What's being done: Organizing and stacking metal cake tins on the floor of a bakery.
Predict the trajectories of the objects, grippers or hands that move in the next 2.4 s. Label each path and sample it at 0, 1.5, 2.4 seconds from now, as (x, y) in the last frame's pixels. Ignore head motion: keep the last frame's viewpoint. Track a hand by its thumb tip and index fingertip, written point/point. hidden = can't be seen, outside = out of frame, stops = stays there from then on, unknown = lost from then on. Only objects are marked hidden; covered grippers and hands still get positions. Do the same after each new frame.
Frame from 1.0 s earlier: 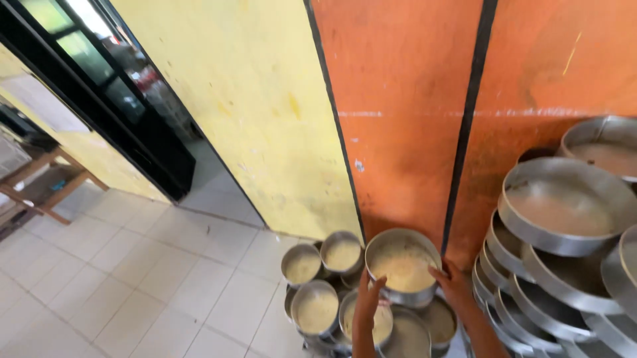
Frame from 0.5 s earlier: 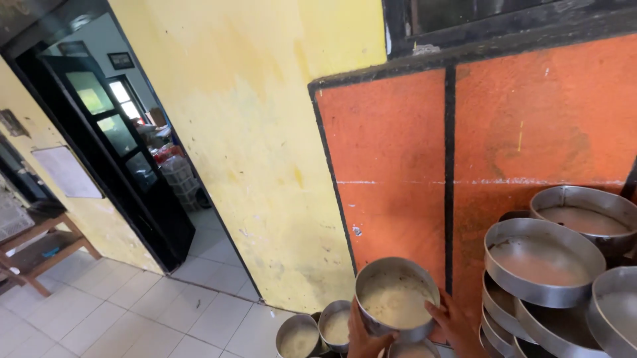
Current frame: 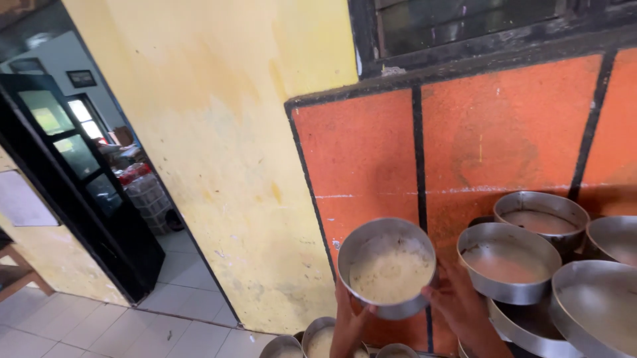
round metal cake tin: (387, 267) (568, 236) (569, 251)
left hand: (376, 304)/(347, 267) (558, 252)/(526, 226) (555, 278)/(517, 244)
right hand: (426, 288)/(438, 255) (619, 260)/(624, 228) (624, 274)/(626, 249)

